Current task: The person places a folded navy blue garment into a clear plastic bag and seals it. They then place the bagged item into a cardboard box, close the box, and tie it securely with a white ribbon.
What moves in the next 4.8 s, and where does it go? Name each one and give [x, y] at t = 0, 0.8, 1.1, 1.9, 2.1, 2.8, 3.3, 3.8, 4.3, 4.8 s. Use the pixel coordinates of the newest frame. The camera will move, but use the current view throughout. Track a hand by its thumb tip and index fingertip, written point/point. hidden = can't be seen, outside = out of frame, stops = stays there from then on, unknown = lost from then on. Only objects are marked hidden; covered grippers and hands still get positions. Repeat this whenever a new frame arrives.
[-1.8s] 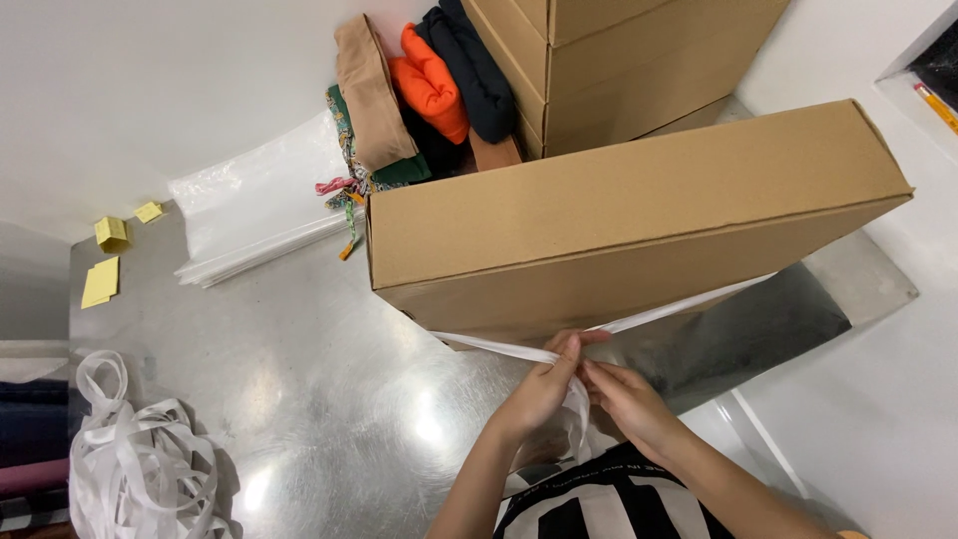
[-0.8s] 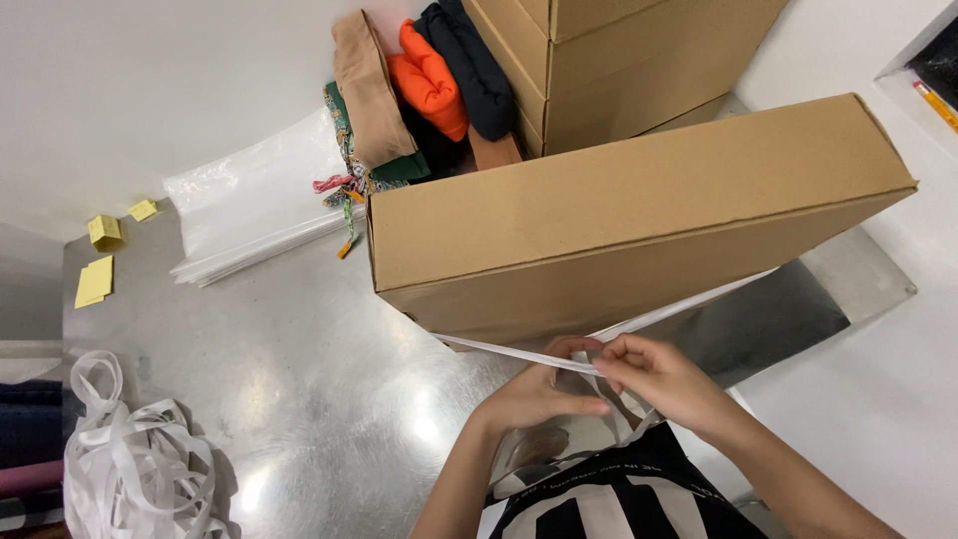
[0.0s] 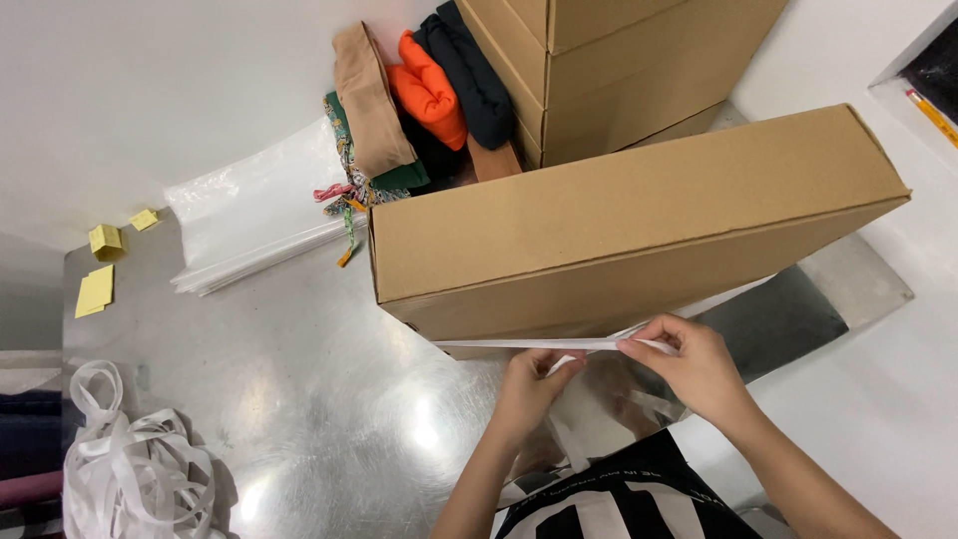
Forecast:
white ribbon: [599, 344] [603, 337] [603, 336] [614, 259] [613, 263] [607, 294] [625, 300] [619, 315] [589, 297] [594, 299]
left hand: [584, 363]/[582, 353] [561, 348]/[565, 353] [561, 358]/[563, 378] outside [500, 39]/[506, 25] [596, 346]/[576, 318] [640, 302]/[615, 313] [601, 183]/[555, 184] [593, 174]/[561, 173] [617, 175]/[593, 141]
right hand: [623, 347]/[630, 341] [635, 336]/[637, 331] [629, 334]/[633, 345] [620, 319]/[610, 325] [619, 317]/[617, 327] [616, 315]/[618, 330] [625, 318]/[613, 338] [612, 343]/[589, 350] [570, 313]/[554, 326] [574, 313]/[558, 328]

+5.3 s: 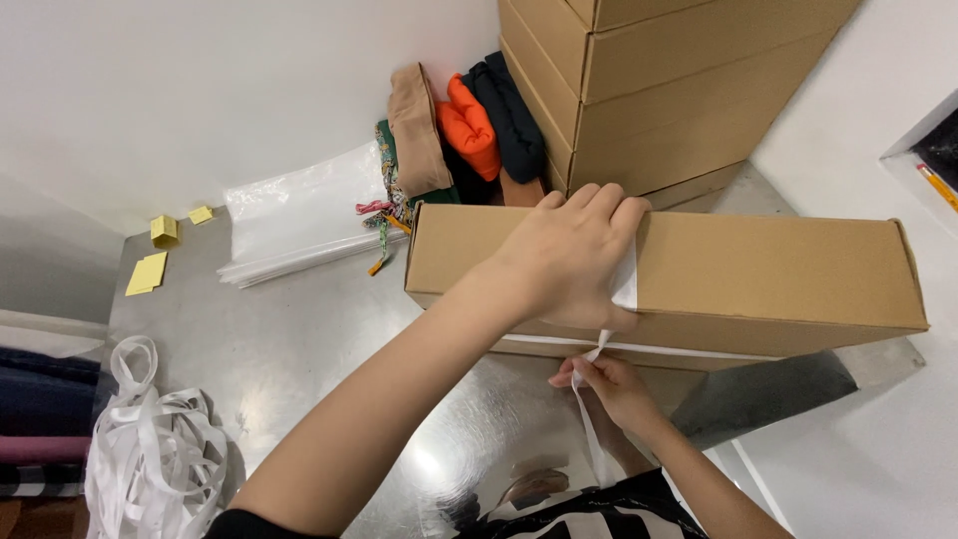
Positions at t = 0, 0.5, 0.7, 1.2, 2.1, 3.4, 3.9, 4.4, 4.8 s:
flat brown cardboard box: [651, 287] [644, 228] [636, 220] [608, 390] [657, 356] [656, 340] stops
white ribbon: [602, 344] [605, 318] [596, 320] [525, 371] [637, 313] [661, 329] [666, 328] [654, 321] [645, 322]
left hand: [636, 330]/[626, 227] [633, 249]/[629, 107] [618, 243]/[618, 95] [525, 491]/[639, 332] [661, 441]/[673, 431] [670, 404]/[660, 356] [666, 383]/[644, 355] [656, 349]/[646, 352] [642, 348]/[636, 344]
right hand: [576, 363]/[560, 376] [574, 378]/[563, 394] [593, 368]/[573, 389] [626, 307]/[620, 300] [754, 126]/[725, 105] [696, 499]/[671, 495] [712, 331]/[692, 319] [643, 276]/[636, 311] [621, 199]/[612, 200]

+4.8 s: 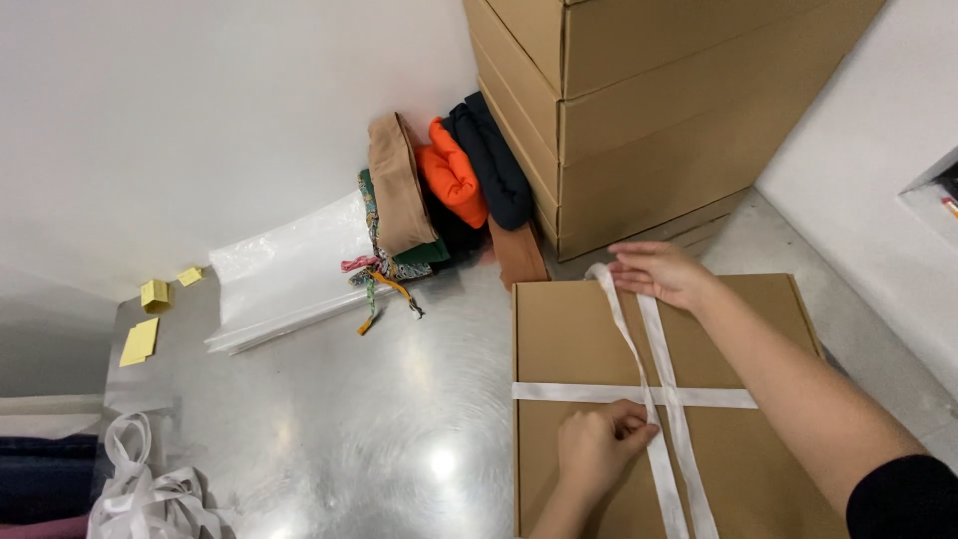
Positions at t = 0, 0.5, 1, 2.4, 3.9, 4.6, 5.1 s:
white ribbon: [654, 395] [658, 395] [654, 395] [653, 397] [650, 410] [639, 398] [633, 393]
left hand: [652, 429]/[645, 422] [651, 432]/[647, 402] [650, 429]/[644, 402] [650, 426]/[641, 428] [635, 423]/[626, 426] [622, 410]/[616, 417] [622, 409]/[616, 413]
right hand: [620, 254]/[611, 254] [575, 268]/[612, 281] [587, 242]/[586, 239] [656, 276]/[650, 276] [751, 395]/[730, 385] [666, 291]/[667, 286] [655, 297]/[661, 292]

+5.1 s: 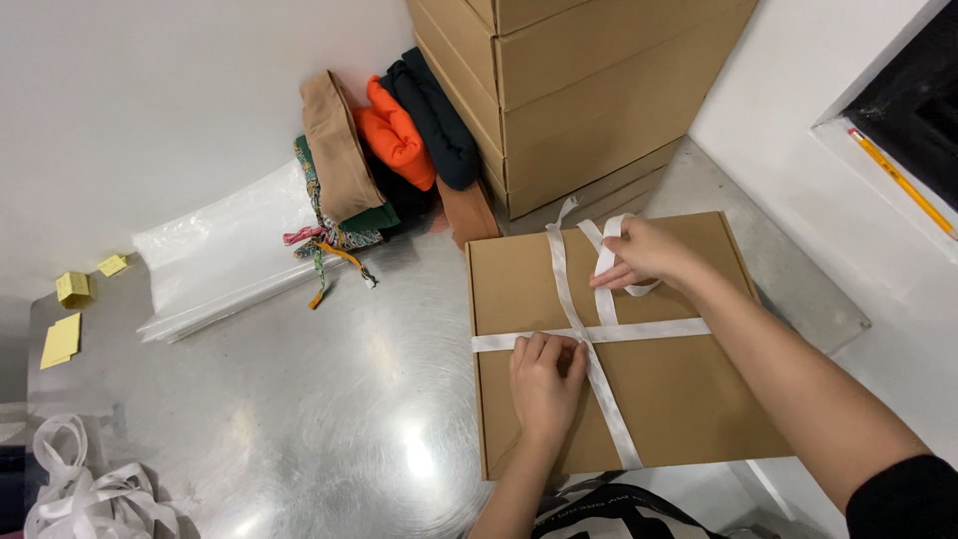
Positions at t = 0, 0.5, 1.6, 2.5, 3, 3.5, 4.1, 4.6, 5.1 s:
white ribbon: [590, 332] [599, 334] [609, 335] [618, 388] [608, 357] [603, 359] [597, 356] [595, 363] [600, 368]
left hand: [579, 348]/[574, 352] [579, 349]/[571, 354] [576, 357]/[579, 347] [607, 476]/[609, 430] [617, 496]/[614, 443] [619, 492]/[613, 444] [583, 422]/[557, 383] [611, 482]/[585, 454] [576, 459]/[566, 432]
right hand: [605, 239]/[610, 236] [641, 339]/[648, 315] [658, 447]/[661, 462] outside outside [616, 421]/[628, 405] [605, 470]/[608, 463] [587, 367]/[580, 346] [609, 438]/[594, 416]

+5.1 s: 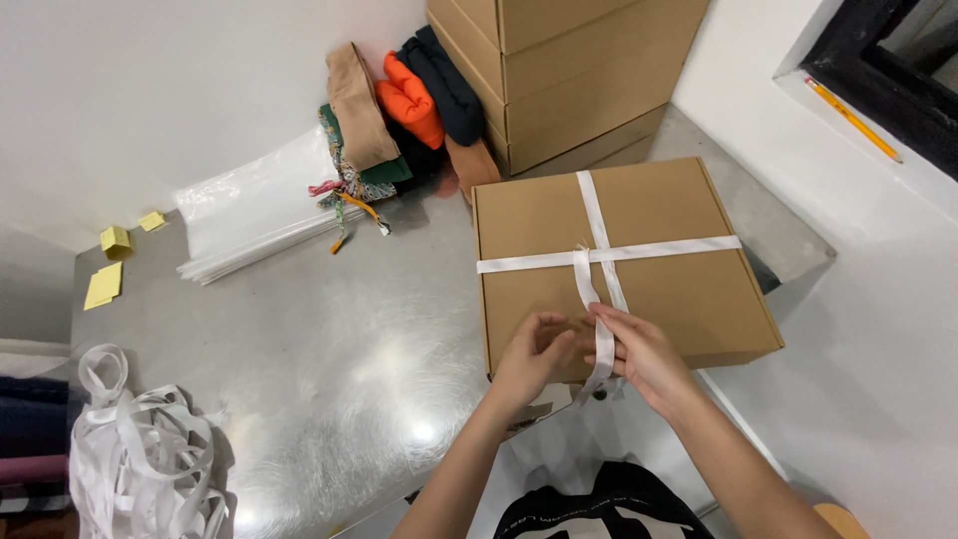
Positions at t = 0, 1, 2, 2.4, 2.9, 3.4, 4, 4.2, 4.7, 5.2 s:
left hand: [575, 334]/[566, 321] [560, 259]/[557, 246] [581, 175]/[554, 169] [614, 262]/[599, 268] [581, 267]/[581, 269] [588, 281]/[588, 281] [596, 297]/[591, 284] [597, 298]/[590, 285] [612, 277]/[602, 286] [610, 266]/[604, 280]
right hand: [602, 311]/[590, 305] [602, 280]/[587, 275] [578, 165]/[575, 164] [568, 153]/[562, 154] [625, 159]/[626, 161] [613, 301]/[628, 291] [612, 302]/[621, 310] [619, 306]/[625, 318] [622, 313]/[624, 323] [618, 197]/[623, 202]

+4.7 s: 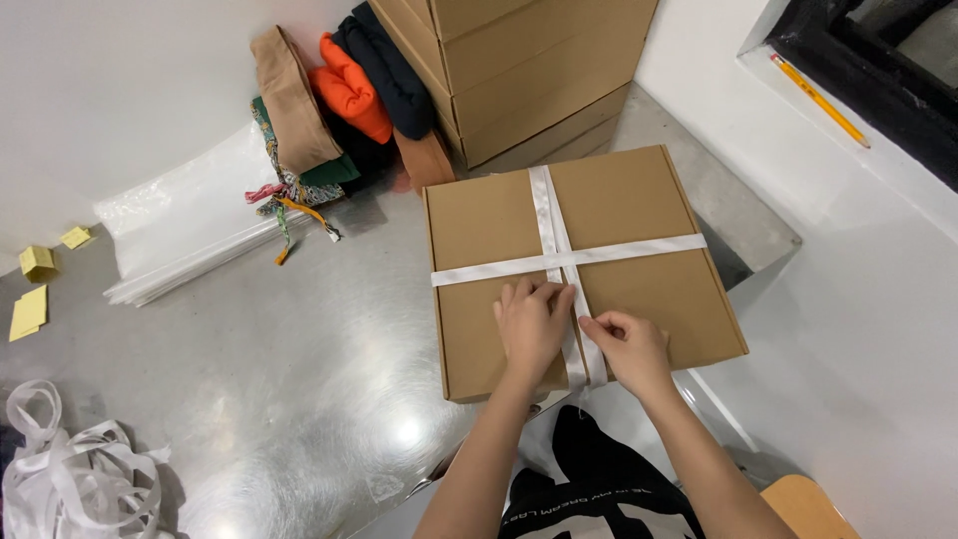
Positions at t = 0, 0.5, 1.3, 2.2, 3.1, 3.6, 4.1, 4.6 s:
left hand: [572, 287]/[564, 295] [571, 273]/[566, 287] [576, 280]/[571, 295] [558, 274]/[560, 287] [532, 276]/[560, 268] [541, 276]/[554, 277] stops
right hand: [585, 323]/[588, 333] [578, 197]/[583, 200] [529, 147]/[529, 161] [601, 102]/[596, 122] [698, 247]/[680, 264] [683, 259]/[690, 261] [606, 298]/[616, 287] [612, 295]/[607, 306]

